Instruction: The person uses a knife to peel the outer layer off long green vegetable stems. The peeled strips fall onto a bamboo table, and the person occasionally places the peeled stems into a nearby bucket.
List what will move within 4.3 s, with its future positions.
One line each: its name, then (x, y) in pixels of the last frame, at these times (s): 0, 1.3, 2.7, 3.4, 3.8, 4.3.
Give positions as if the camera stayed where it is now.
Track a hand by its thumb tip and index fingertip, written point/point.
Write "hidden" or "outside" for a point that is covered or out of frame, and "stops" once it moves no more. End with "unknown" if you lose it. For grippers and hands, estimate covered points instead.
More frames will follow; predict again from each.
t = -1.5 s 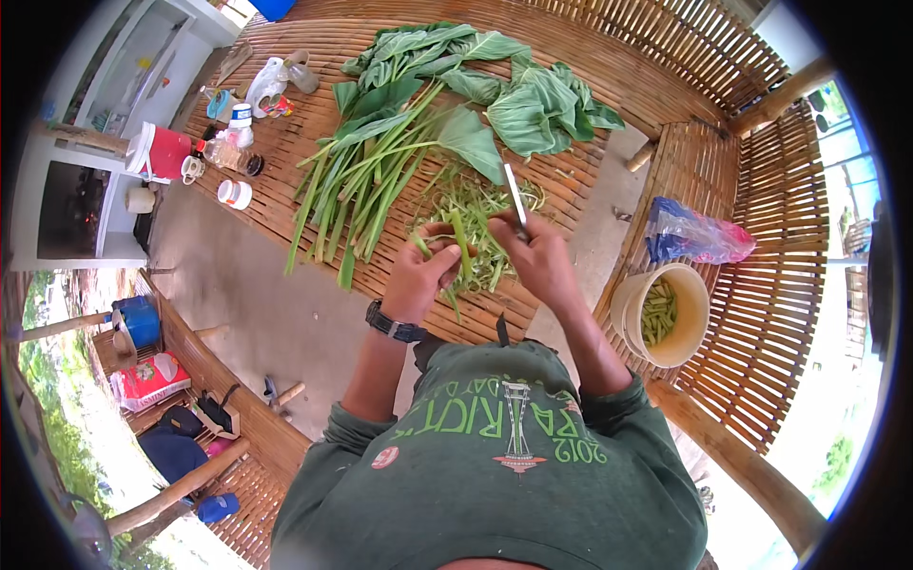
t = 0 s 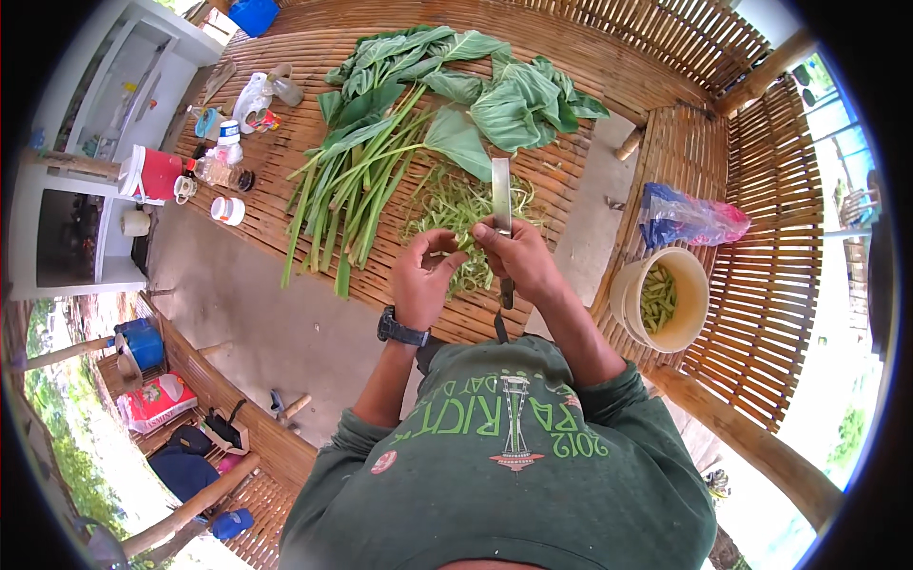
kitchen knife: (502, 225) (446, 222) (543, 199) (393, 257) (440, 202) (482, 201)
short green taro stem: (459, 248) (365, 218) (338, 216) (387, 205) (393, 218) (366, 207)
left hand: (458, 255)/(453, 244) (364, 239)/(350, 224) (313, 242)/(301, 231) (394, 243)/(376, 227) (380, 242)/(364, 229) (357, 242)/(344, 225)
right hand: (476, 228)/(475, 237) (456, 236)/(456, 210) (541, 192)/(534, 195) (407, 274)/(392, 228) (452, 214)/(438, 228) (490, 212)/(490, 192)

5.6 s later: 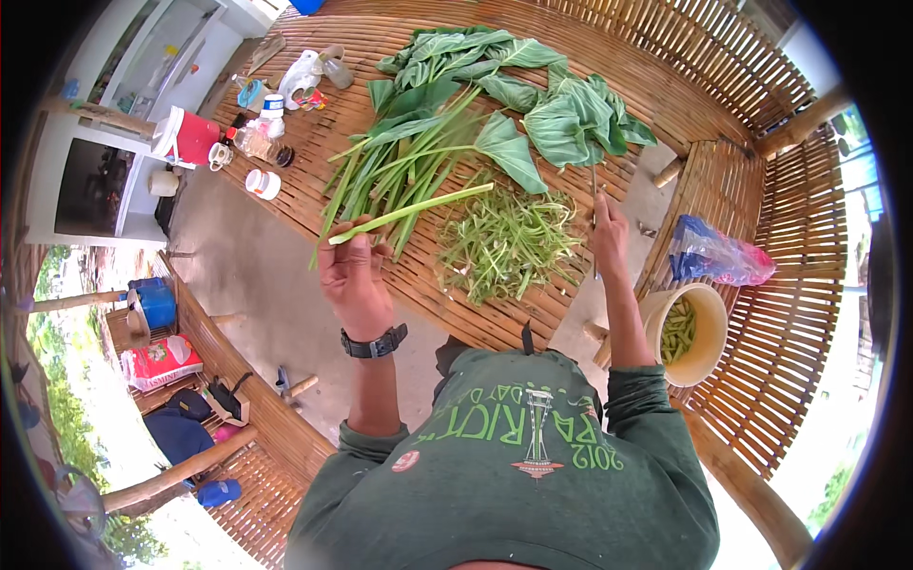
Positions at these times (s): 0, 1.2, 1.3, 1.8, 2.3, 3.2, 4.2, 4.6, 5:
kitchen knife: (595, 199) (471, 254) (473, 259) (461, 274) (488, 235) (467, 282) (527, 205) (517, 222) (507, 238)
short green taro stem: (414, 209) (421, 188) (427, 192) (440, 199) (452, 208) (430, 209) (469, 226) (458, 230) (485, 230)
left hand: (360, 238)/(349, 223) (427, 213)/(432, 190) (425, 214)/(436, 193) (433, 217)/(449, 197) (442, 229)/(452, 204) (431, 225)/(442, 203) (447, 252)/(465, 228) (443, 255)/(453, 234) (466, 256)/(465, 241)
right hand: (595, 195)/(583, 215) (479, 269)/(481, 225) (484, 277)/(479, 233) (477, 290)/(463, 251) (506, 240)/(487, 224) (484, 293)/(476, 247) (543, 211)/(525, 204) (595, 176)/(596, 177) (512, 242)/(505, 215)

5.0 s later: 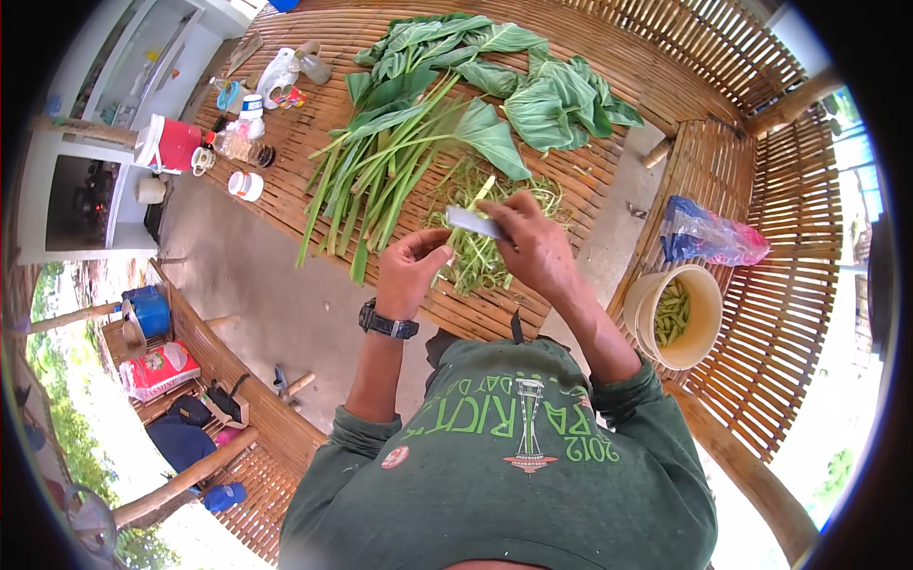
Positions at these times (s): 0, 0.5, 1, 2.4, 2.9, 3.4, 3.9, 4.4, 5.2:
kitchen knife: (488, 228) (502, 223) (571, 222) (558, 263) (554, 261) (707, 302) (487, 180) (493, 117) (486, 191)
short green taro stem: (465, 221) (464, 237) (456, 239) (517, 263) (535, 270) hidden hidden hidden hidden
long green taro stem: (399, 145) (399, 145) (399, 145) (399, 145) (399, 145) (399, 145) (396, 156) (411, 123) (429, 142)
large taro leaf: (489, 137) (489, 137) (489, 137) (489, 137) (489, 137) (489, 137) (489, 137) (515, 81) (555, 103)
left hand: (448, 248)/(446, 233) (452, 254)/(453, 239) (458, 231)/(461, 213) (514, 270)/(506, 265) (523, 281)/(526, 274) (455, 237)/(459, 218) (445, 148)/(441, 143) (472, 103)/(467, 96) (358, 52)/(362, 53)
right hand: (493, 232)/(484, 204) (478, 237)/(477, 231) (552, 207)/(534, 210) (550, 271)/(553, 263) (542, 276)/(542, 269) (695, 307)/(703, 313) (490, 183)/(488, 190) (496, 118)/(495, 127) (472, 195)/(462, 207)

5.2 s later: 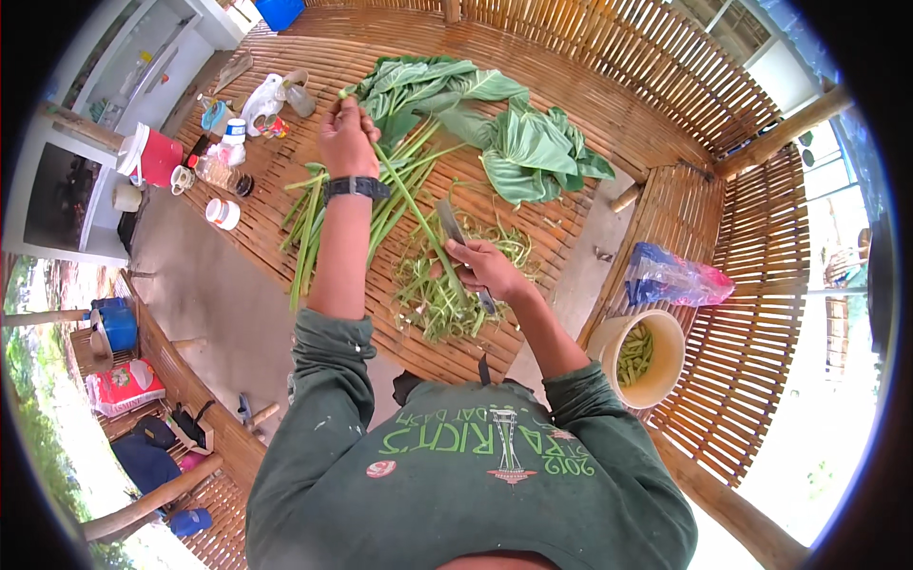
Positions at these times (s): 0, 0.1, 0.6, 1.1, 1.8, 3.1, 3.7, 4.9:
kitchen knife: (459, 247) (454, 260) (471, 262) (477, 280) (469, 291) (419, 324) (428, 293) (480, 287)
long green taro stem: (409, 199) (399, 209) (413, 211) (416, 243) (409, 269) (426, 246) (462, 256) (364, 254)
left hand: (348, 99)/(351, 100) (336, 113)/(338, 114) (425, 226)/(433, 230) (446, 247)/(442, 243) (435, 277)/(439, 276) (406, 265)/(411, 275) (420, 285)/(420, 262) (343, 268)/(335, 253)
right hand: (446, 250)/(435, 260) (443, 269)/(433, 275) (455, 269)/(453, 274) (463, 295)/(464, 305) (463, 292)/(463, 281) (430, 340)/(428, 314) (437, 306)/(423, 290) (469, 297)/(468, 275)

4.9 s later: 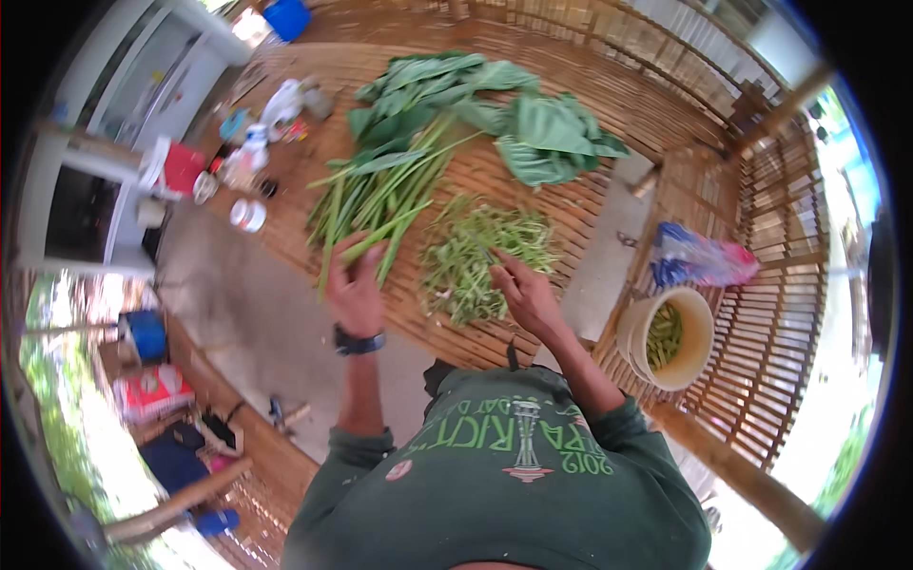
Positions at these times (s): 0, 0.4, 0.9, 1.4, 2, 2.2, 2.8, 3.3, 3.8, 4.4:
kitchen knife: (502, 265) (441, 296) (448, 277) (557, 244) (445, 276) (423, 300) (446, 255) (569, 263) (560, 243) (428, 289)
long green taro stem: (384, 231) (416, 220) (428, 223) (339, 249) (389, 234) (407, 238) (417, 253) (331, 252) (242, 249) (401, 228)
left hand: (366, 252)/(358, 239) (429, 263)/(425, 242) (425, 267)/(425, 248) (258, 284)/(255, 266) (386, 259)/(378, 242) (403, 259)/(399, 243) (407, 271)/(402, 257) (277, 275)/(270, 264) (207, 289)/(201, 286) (407, 247)/(390, 236)
right hand: (492, 275)/(490, 255) (452, 312)/(446, 266) (462, 287)/(447, 269) (557, 230)/(547, 248) (454, 288)/(454, 244) (431, 314)/(422, 259) (458, 261)/(449, 284) (566, 237)/(559, 248) (563, 250)/(566, 244) (436, 302)/(429, 246)

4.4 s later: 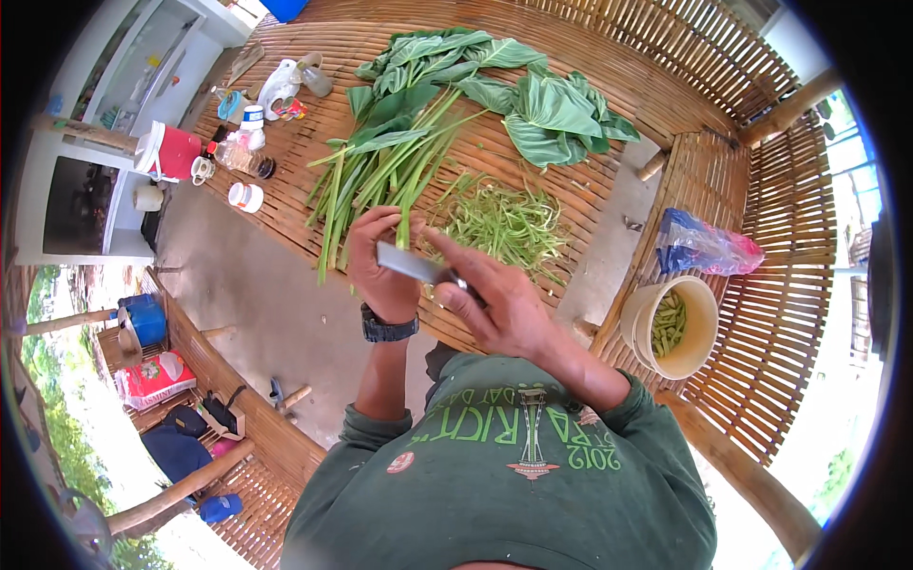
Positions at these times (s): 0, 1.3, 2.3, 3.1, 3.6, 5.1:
kitchen knife: (435, 274) (512, 220) (433, 236) (485, 216) (515, 206) (700, 279)
long green taro stem: (407, 207) (365, 213) (419, 210) (323, 229) (411, 237) (444, 252)
left hand: (413, 227)/(394, 216) (354, 235)/(335, 230) (413, 242)/(399, 234) (277, 227)/(267, 214) (470, 211)/(449, 184) (452, 229)/(455, 199)
right hand: (444, 288)/(437, 228) (521, 232)/(531, 211) (447, 254)/(436, 228) (564, 236)/(570, 235) (514, 220)/(513, 193) (695, 269)/(693, 266)

